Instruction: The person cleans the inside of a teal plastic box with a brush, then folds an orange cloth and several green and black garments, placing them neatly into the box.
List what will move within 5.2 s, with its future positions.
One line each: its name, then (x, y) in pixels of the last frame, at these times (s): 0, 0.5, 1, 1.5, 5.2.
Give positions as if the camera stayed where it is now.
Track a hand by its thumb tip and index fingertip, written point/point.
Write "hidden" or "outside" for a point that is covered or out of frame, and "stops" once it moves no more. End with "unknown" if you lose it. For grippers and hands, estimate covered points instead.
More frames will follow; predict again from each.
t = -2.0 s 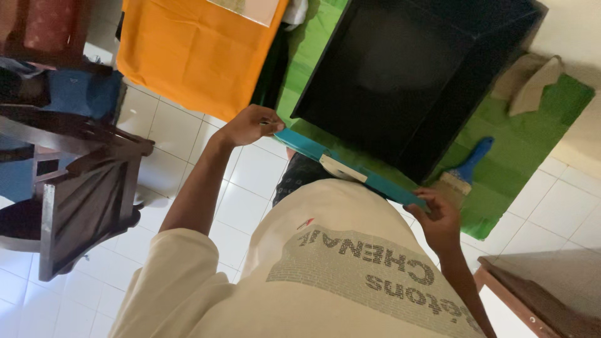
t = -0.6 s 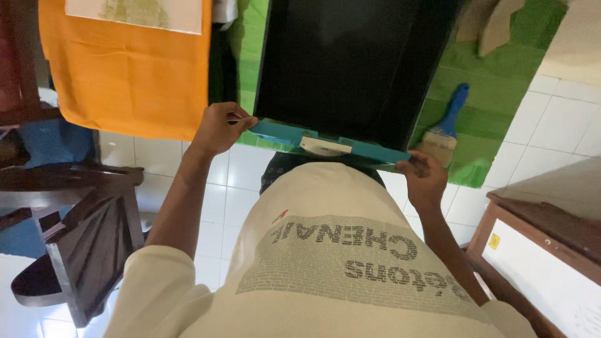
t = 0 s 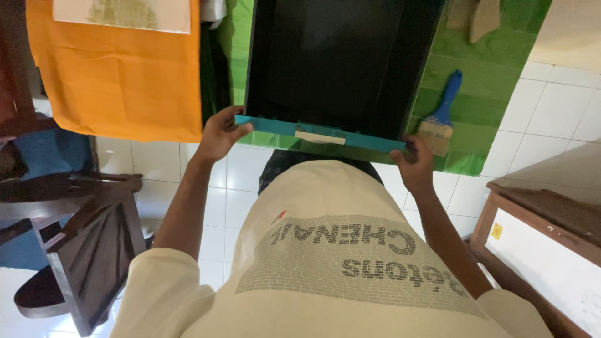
black plastic drawer box with teal front: (336, 61) (335, 58) (361, 62) outside hidden
left hand: (254, 127)/(244, 108) (265, 127)/(257, 117) (260, 138)/(241, 131) (243, 18)/outside unknown
right hand: (390, 152)/(403, 136) (371, 147)/(379, 137) (439, 154)/(445, 142) (515, 50)/(536, 38) unknown

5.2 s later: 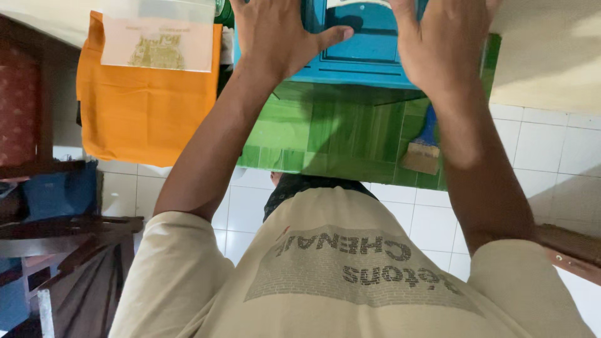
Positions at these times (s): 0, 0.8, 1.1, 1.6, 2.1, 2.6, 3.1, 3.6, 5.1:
black plastic drawer box with teal front: hidden (363, 54) (360, 76) (342, 122) (335, 102) (340, 76) (349, 71) stops
clear printed plastic bag: (158, 33) (158, 33) (158, 33) (158, 33) (158, 33) (158, 33) (158, 33) (149, 18) (340, 56)

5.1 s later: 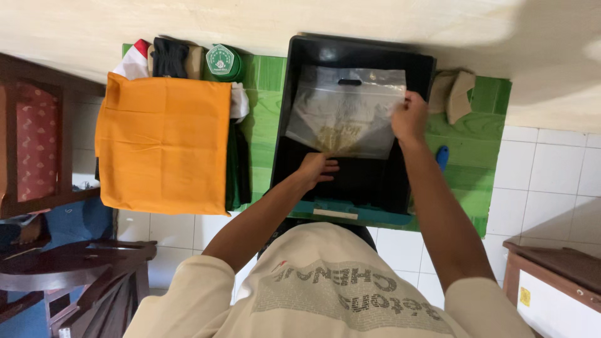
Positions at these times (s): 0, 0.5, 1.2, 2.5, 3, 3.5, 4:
clear printed plastic bag: (346, 111) (341, 112) (343, 108) (338, 122) stops
orange cloth: (164, 143) (164, 143) (164, 143) (180, 140) (140, 164) (125, 180) (185, 151)
left hand: (331, 150)/(330, 152) (333, 155)/(320, 142) (307, 145)/(306, 130) (128, 186)/(112, 186) (120, 158)/(85, 153) (82, 140)/(77, 130) (69, 148)/(60, 150)
right hand: (399, 105)/(399, 96) (360, 123)/(380, 97) (340, 136)/(350, 109) (233, 116)/(240, 109) (141, 172)/(140, 167) (156, 212)/(154, 209) (267, 161)/(275, 148)

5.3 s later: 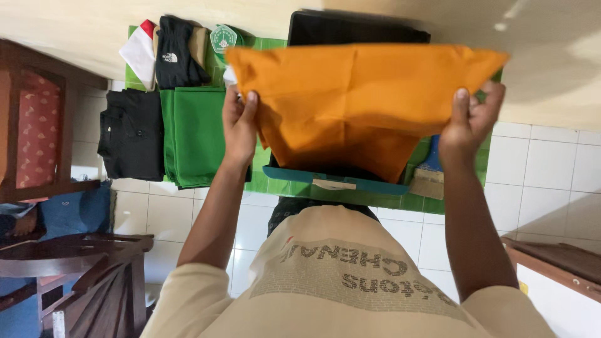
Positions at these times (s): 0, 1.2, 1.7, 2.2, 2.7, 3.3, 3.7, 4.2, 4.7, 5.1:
orange cloth: (349, 103) (363, 59) (339, 85) (352, 104) (348, 95) (348, 98) (345, 99) (365, 53) (400, 38) (390, 83)
left hand: (253, 93)/(255, 89) (248, 50)/(241, 38) (229, 45)/(236, 42) (238, 68)/(245, 62) (288, 32)/(287, 31) (301, 52)/(290, 28) (274, 53)/(274, 52) (231, 14)/outside (226, 48)/(197, 21) (342, 69)/(335, 45)
right hand: (461, 93)/(477, 86) (462, 44)/(475, 46) (485, 54)/(475, 66) (511, 102)/(503, 98) (433, 56)/(431, 64) (409, 64)/(415, 68) (431, 95)/(437, 85) (510, 58)/(543, 27) outside outside

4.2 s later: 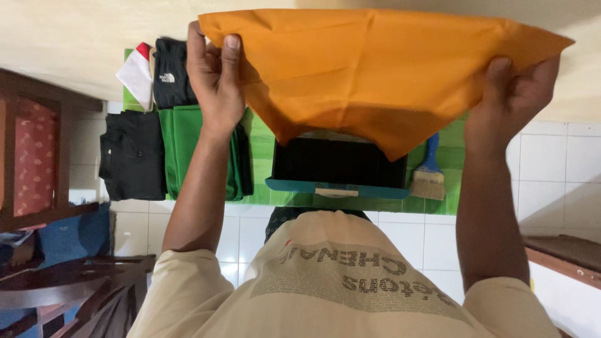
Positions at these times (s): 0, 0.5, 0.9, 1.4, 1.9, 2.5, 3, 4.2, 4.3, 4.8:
orange cloth: (362, 70) (394, 57) (388, 100) (358, 79) (362, 92) (414, 101) (363, 119) (344, 124) (345, 121) (362, 123)
left hand: (232, 43)/(225, 24) (230, 76)/(202, 53) (343, 92)/(336, 69) (365, 48)/(358, 37) (281, 22)/(288, 18) (319, 64)/(323, 64) (305, 111)/(298, 83) (305, 117)/(304, 109) (305, 118)/(301, 93) (355, 108)/(368, 77)
right hand: (498, 68)/(526, 37) (579, 15)/outside (477, 10)/outside (417, 96)/(443, 89) (439, 100)/(439, 86) (499, 102)/(505, 90) (409, 107)/(416, 104) (359, 133)/(371, 108) (358, 130)/(369, 107) (374, 74)/(392, 34)

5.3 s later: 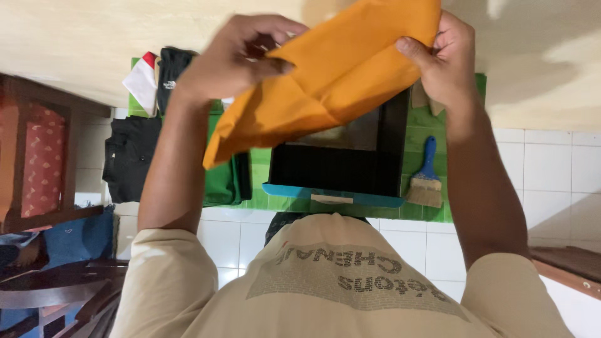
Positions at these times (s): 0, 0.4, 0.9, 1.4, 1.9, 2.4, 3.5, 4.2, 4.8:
orange cloth: (329, 80) (370, 69) (412, 85) (374, 66) (344, 96) (338, 108) (340, 105) (341, 111) (336, 120)
left hand: (285, 66)/(302, 34) (248, 77)/(248, 56) (307, 88)/(307, 79) (292, 68)/(286, 76) (282, 49)/(276, 58) (293, 85)/(289, 75) (313, 146)/(322, 126) (315, 169)/(326, 142) (312, 112)/(312, 96)
right hand: (397, 38)/(399, 27) (410, 20)/(417, 14) (514, 27)/(514, 33) (524, 37)/(524, 42) (440, 54)/(452, 61) (399, 89)/(407, 85) (346, 165)/(347, 160) (352, 162)/(351, 154) (362, 109)/(363, 88)

